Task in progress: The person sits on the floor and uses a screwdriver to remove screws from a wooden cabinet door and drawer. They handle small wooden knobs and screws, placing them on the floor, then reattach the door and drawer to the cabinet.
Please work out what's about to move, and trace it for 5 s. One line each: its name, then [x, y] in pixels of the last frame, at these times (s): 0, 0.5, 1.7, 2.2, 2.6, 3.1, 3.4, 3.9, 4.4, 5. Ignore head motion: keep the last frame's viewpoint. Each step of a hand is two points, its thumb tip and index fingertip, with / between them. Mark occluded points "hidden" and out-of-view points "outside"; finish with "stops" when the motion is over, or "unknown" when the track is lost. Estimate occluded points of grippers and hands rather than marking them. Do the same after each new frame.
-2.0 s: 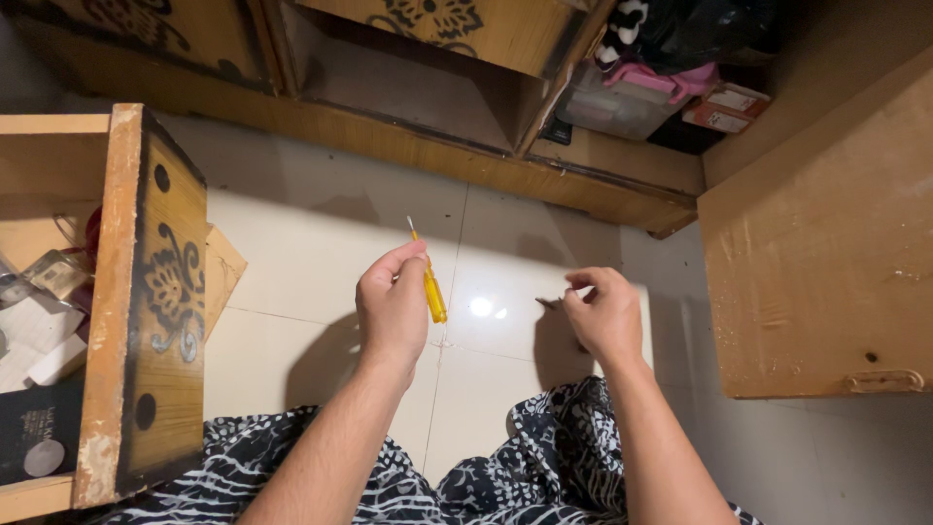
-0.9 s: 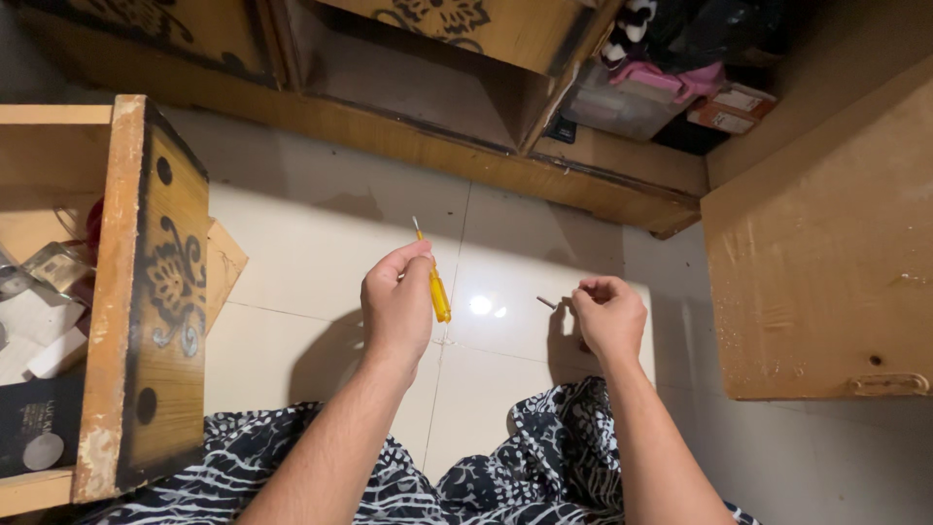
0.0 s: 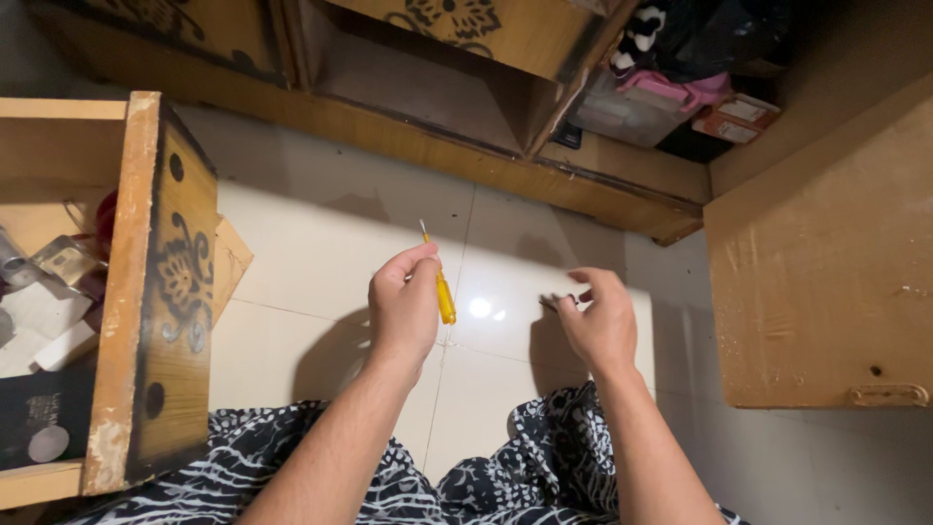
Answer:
small dark screw: hidden hidden hidden hidden hidden hidden hidden [620, 335] [579, 321] [563, 320]
right hand: [565, 300]/[569, 280] [553, 295]/[550, 271] [560, 308]/[565, 298] [557, 309]/[562, 298] [564, 296]/[582, 272] [642, 350]/[634, 338] [618, 369]/[624, 363] [627, 344]/[626, 340] [590, 324]/[601, 297] [565, 327]/[589, 278]

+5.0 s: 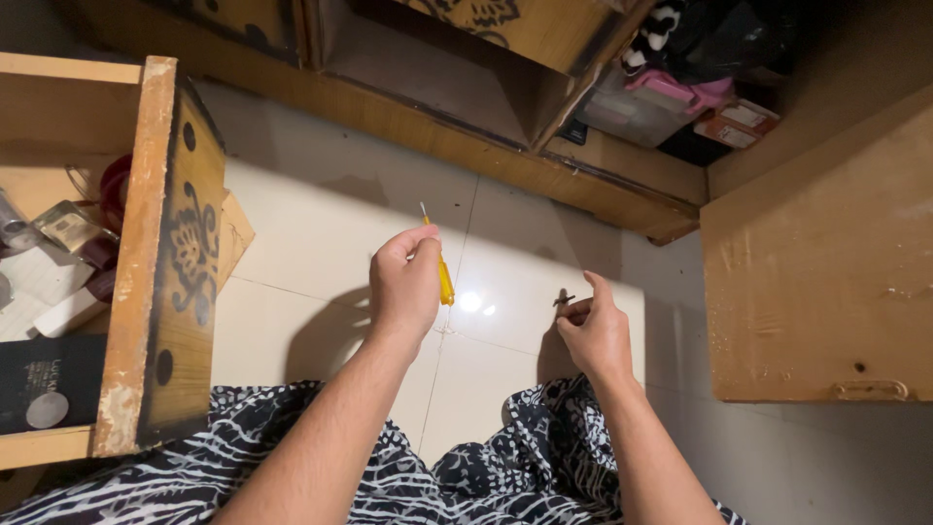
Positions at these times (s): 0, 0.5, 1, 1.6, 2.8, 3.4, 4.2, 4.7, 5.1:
yellow screwdriver: [442, 271] [441, 273] [442, 273] [443, 276] [442, 278] [433, 277] [419, 300] [383, 307] [274, 321]
left hand: [430, 242]/[435, 234] [430, 242]/[435, 234] [432, 243]/[436, 236] [433, 245]/[438, 237] [431, 245]/[436, 238] [427, 248]/[431, 237] [416, 268]/[420, 254] [386, 302]/[381, 263] [273, 316]/[188, 240]
right hand: [564, 320]/[589, 272] [561, 322]/[597, 267] [599, 307]/[613, 275] [584, 301]/[584, 292] [594, 311]/[598, 286] [643, 324]/[637, 302] [645, 339]/[638, 322] [616, 318]/[610, 299] [460, 273]/[445, 246]

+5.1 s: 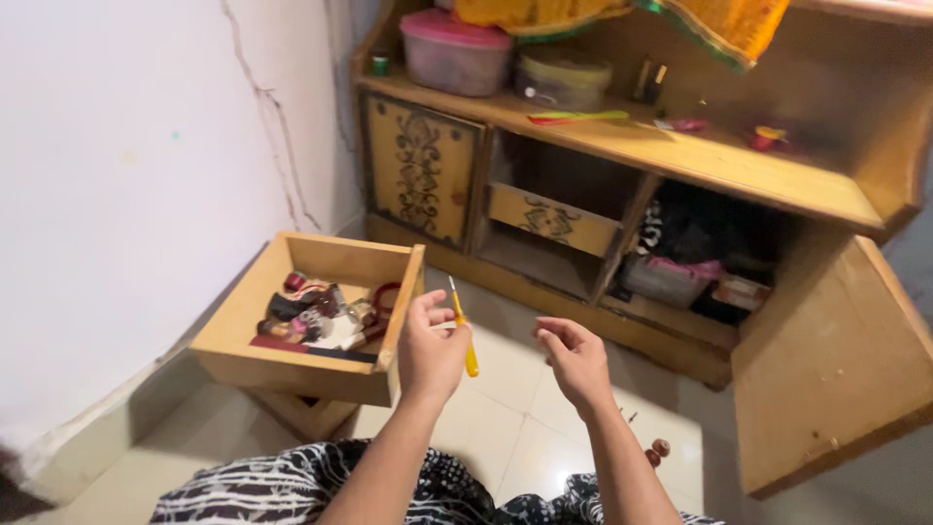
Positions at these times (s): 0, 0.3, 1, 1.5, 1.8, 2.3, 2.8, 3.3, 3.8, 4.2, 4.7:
yellow screwdriver: [464, 331] [442, 324] [463, 332] [497, 329] [500, 329] [516, 323] [513, 321] [491, 366] [491, 374] [470, 212] [429, 213]
wooden cabinet door with black floral pattern: [418, 171] [418, 171] [418, 171] [418, 171] [418, 171] [418, 171] [414, 154] [405, 161] [412, 155] [407, 153] [370, 163]
left hand: [466, 326]/[442, 296] [444, 317]/[422, 287] [409, 347]/[385, 328] [386, 354]/[373, 319] [401, 330]/[367, 294] [447, 193]/[443, 191] [465, 181]/[451, 189] [422, 200]/[414, 215] [412, 203]/[409, 201] [405, 202]/[404, 202] [358, 194]/[368, 189]
right hand: [543, 334]/[537, 325] [457, 334]/[445, 312] [465, 337]/[467, 314] [500, 333]/[500, 317] [503, 331]/[501, 317] [514, 316]/[504, 310] [511, 319]/[502, 313] [492, 375]/[488, 367] [494, 376]/[492, 374] [473, 215]/[473, 222] [426, 215]/[428, 214]

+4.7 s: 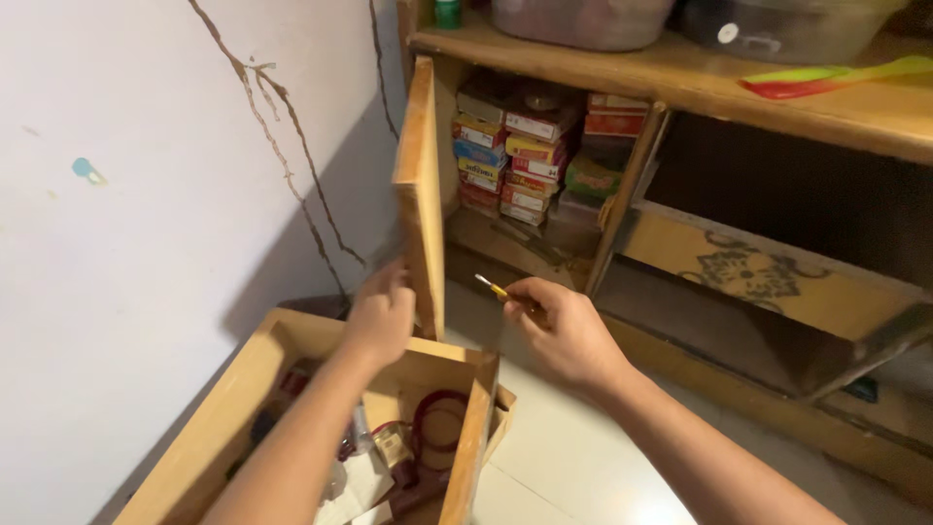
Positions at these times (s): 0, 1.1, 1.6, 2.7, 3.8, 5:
yellow screwdriver: [513, 298] [469, 287] [465, 287] [467, 289] [460, 295] [457, 300]
left hand: [401, 270]/[417, 253] [388, 264]/[415, 249] [387, 264]/[413, 272] [396, 271]/[398, 274] [393, 274]/[400, 272] [385, 266]/[397, 292]
right hand: [509, 304]/[510, 294] [463, 290]/[461, 285] [456, 296]/[451, 279] [464, 297]/[458, 286] [456, 300]/[454, 289] [450, 307]/[461, 300]

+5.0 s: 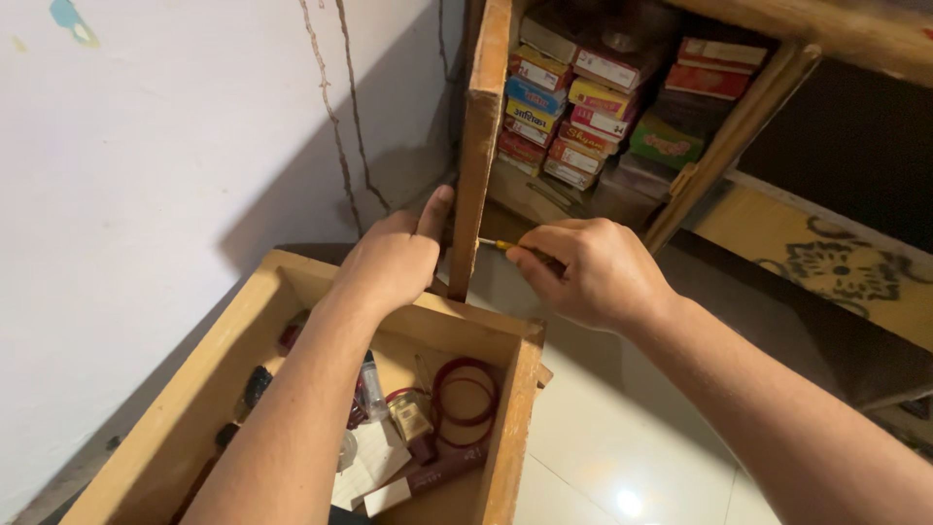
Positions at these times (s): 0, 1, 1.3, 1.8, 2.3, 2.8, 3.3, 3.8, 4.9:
left hand: [436, 198]/[439, 230] [441, 207]/[444, 252] [446, 217]/[451, 238] [441, 204]/[451, 244] [442, 202]/[451, 243] [436, 217]/[445, 221] [426, 206]/[444, 220] [440, 213]/[450, 216] [433, 217]/[448, 218]

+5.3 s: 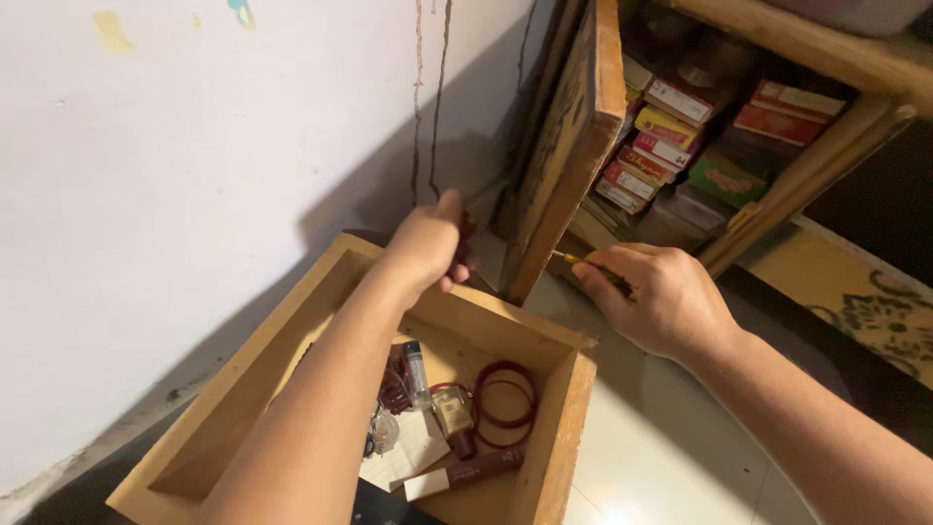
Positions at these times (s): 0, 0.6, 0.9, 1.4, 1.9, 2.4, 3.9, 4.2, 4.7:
yellow screwdriver: [590, 268] [583, 259] [577, 255] [596, 273] [590, 234] [838, 453] outside outside outside
wooden cabinet door with black floral pattern: [571, 146] [571, 146] [568, 143] [586, 135] [576, 135] [592, 129] [682, 203] stops
round brown wooden knob: [465, 227] [490, 228] [501, 221] hidden hidden hidden hidden hidden outside
left hand: [456, 195]/[472, 239] [489, 234]/[475, 269] [517, 239]/[488, 275] [588, 273]/[546, 277] [567, 263]/[538, 282] [577, 267]/[547, 283] [865, 517]/outside outside outside
right hand: [581, 272]/[588, 263] [580, 260]/[575, 274] [581, 243]/[550, 246] [587, 244]/[571, 254] [574, 236]/[573, 250] [833, 466]/[819, 491] outside outside outside

